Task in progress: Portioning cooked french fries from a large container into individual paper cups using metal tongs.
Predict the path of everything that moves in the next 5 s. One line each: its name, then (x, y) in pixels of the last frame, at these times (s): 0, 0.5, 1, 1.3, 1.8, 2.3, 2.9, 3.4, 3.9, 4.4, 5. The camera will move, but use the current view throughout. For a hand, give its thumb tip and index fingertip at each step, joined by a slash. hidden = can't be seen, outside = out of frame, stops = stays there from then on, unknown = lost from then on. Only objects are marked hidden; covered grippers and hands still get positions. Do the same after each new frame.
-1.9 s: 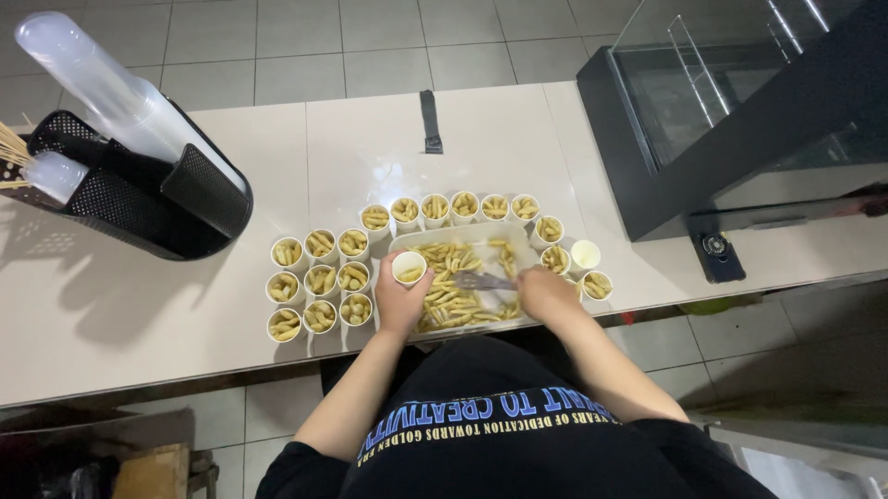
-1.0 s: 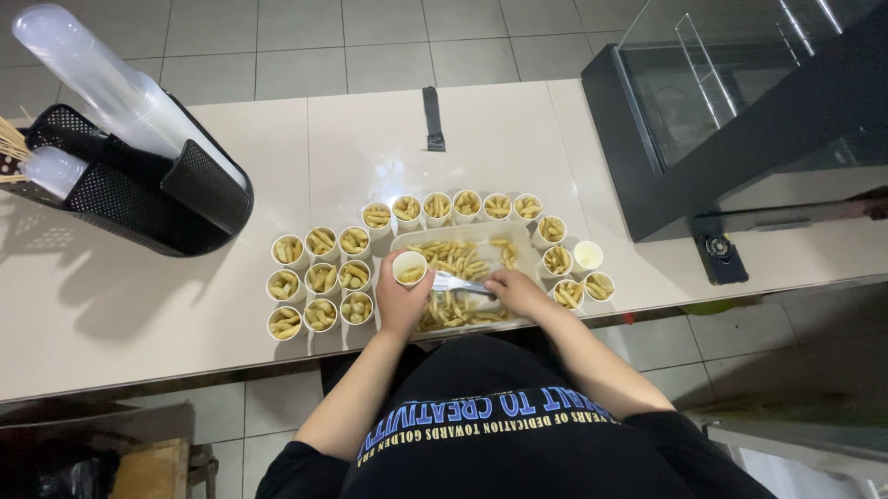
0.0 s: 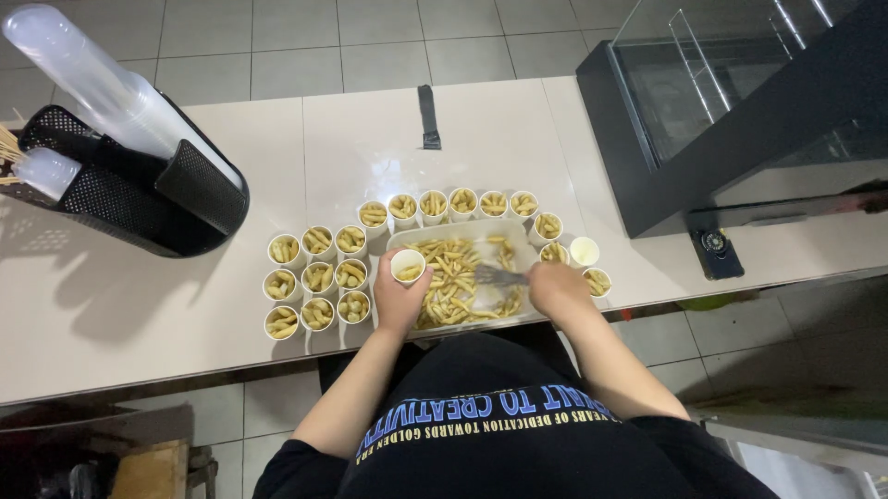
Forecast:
metal tongs: (502, 277) (448, 276) (459, 264) (482, 248) (497, 239) (481, 263) (464, 250) (485, 249) (488, 274) (465, 302) (456, 295)
right hand: (538, 282)/(528, 282) (468, 282)/(469, 284) (487, 274)/(490, 281) (512, 258)/(514, 254) (524, 252)/(526, 237) (506, 272)/(504, 257) (501, 261)/(497, 250) (515, 261)/(515, 249) (516, 278)/(514, 271) (494, 295)/(495, 296) (483, 292)/(480, 291)

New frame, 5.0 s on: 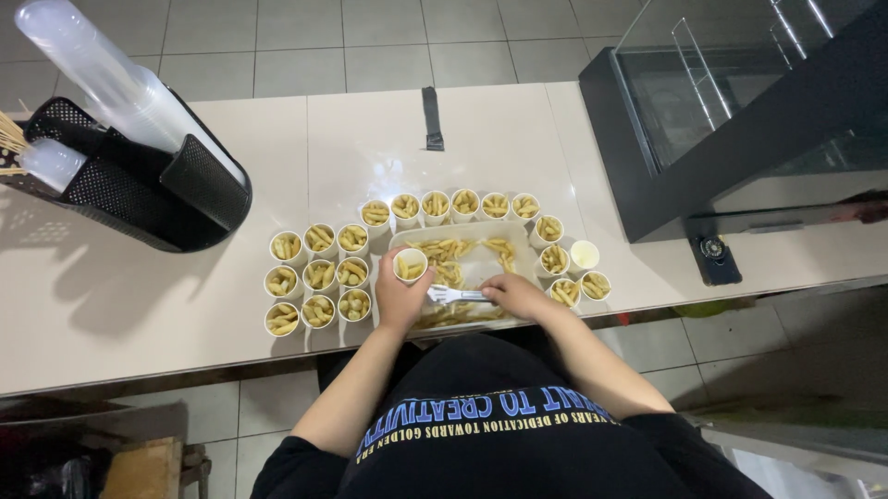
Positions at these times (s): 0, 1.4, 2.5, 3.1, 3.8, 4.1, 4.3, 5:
metal tongs: (457, 295) (451, 296) (487, 248) (487, 290) (453, 283) (463, 265) (477, 252) (486, 248)
right hand: (484, 292)/(481, 292) (473, 293)/(472, 290) (515, 255)/(517, 250) (514, 288)/(525, 294) (470, 282)/(475, 289) (493, 269)/(494, 271) (507, 258)/(509, 257) (509, 263)/(515, 254)

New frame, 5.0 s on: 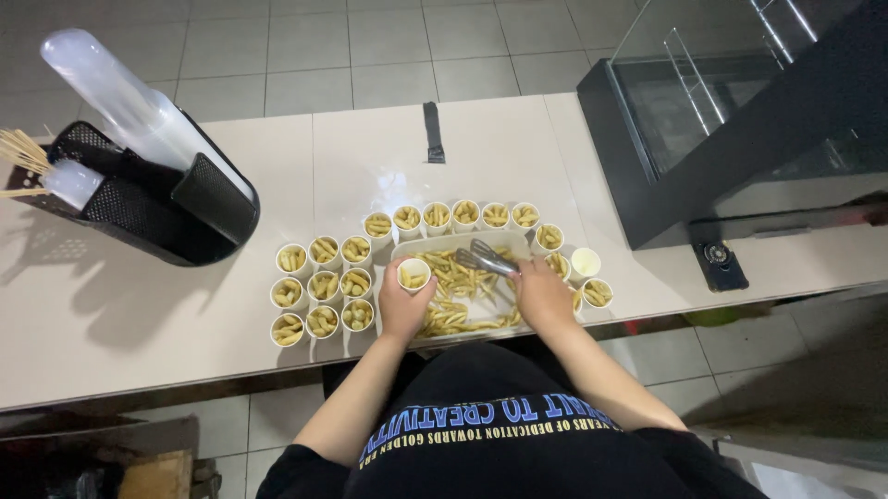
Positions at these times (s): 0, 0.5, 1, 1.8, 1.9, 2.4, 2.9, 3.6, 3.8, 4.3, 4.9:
metal tongs: (488, 261) (472, 268) (477, 271) (463, 263) (457, 266) (461, 269) (479, 277) (486, 310) (461, 322) (456, 310) (495, 267)
right hand: (511, 275)/(517, 265) (494, 286)/(498, 272) (497, 289)/(501, 273) (489, 284)/(490, 269) (483, 288)/(484, 273) (484, 288)/(485, 271) (504, 294)/(505, 281) (514, 308)/(517, 308) (485, 317)/(483, 315) (479, 308)/(480, 309) (519, 280)/(517, 271)

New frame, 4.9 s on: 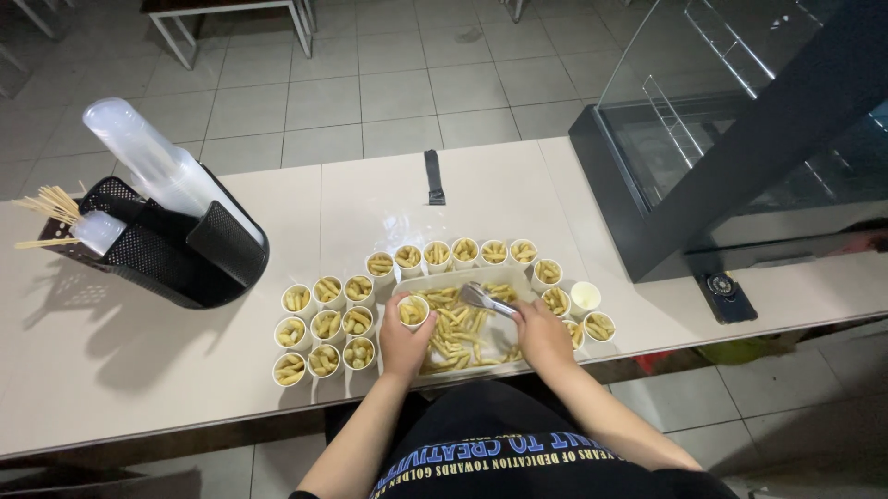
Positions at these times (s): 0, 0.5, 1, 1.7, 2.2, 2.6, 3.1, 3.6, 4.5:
metal tongs: (490, 302) (509, 304) (471, 315) (457, 335) (474, 310) (497, 296) (496, 301) (481, 321) (485, 302)
right hand: (514, 315)/(512, 306) (529, 317)/(542, 319) (495, 327)/(499, 325) (479, 337)/(480, 339) (503, 319)/(500, 316) (523, 310)/(523, 300) (518, 317)/(521, 303) (504, 332)/(504, 324) (510, 320)/(512, 309)

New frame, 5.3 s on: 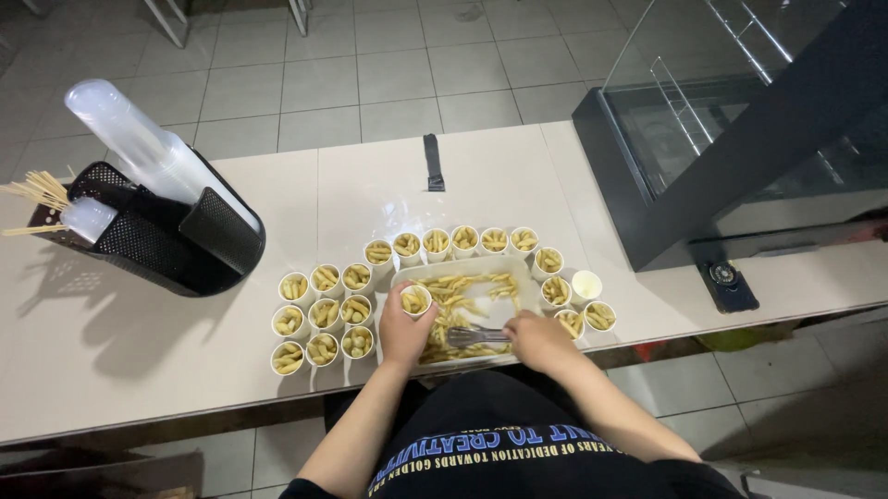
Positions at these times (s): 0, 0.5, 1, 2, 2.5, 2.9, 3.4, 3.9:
metal tongs: (479, 337) (459, 336) (463, 308) (461, 319) (468, 317) (502, 318) (455, 336) (464, 303)
right hand: (506, 332)/(508, 334) (481, 333)/(480, 335) (493, 314)/(490, 313) (478, 337)/(483, 320) (480, 333)/(486, 317) (522, 321)/(540, 326) (473, 337)/(477, 339) (487, 314)/(487, 320)

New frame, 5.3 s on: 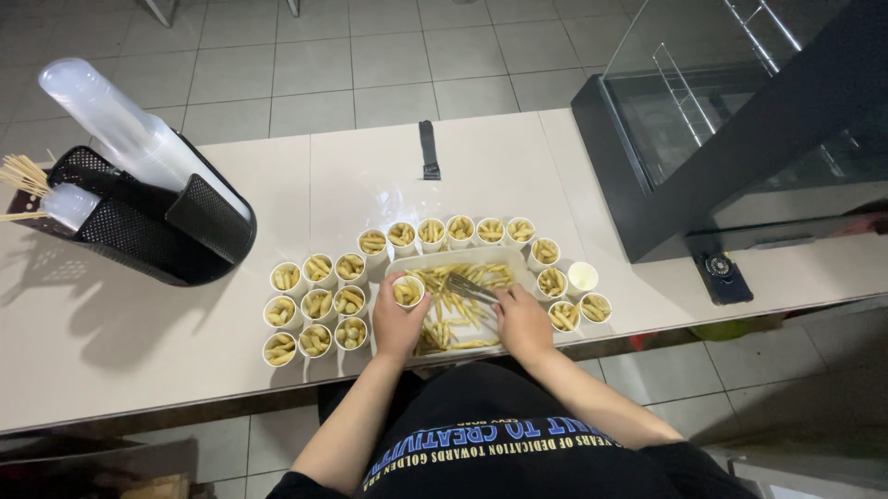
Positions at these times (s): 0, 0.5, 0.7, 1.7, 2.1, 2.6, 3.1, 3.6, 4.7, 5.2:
metal tongs: (472, 288) (471, 291) (474, 286) (461, 277) (466, 286) (482, 283) (455, 332) (450, 324) (454, 298) (498, 278)
right hand: (496, 307)/(494, 292) (496, 305)/(495, 295) (497, 302)/(495, 291) (487, 300)/(485, 286) (490, 306)/(488, 291) (507, 300)/(507, 291) (481, 329)/(481, 326) (474, 322)/(473, 323) (476, 313)/(472, 301) (516, 295)/(517, 282)

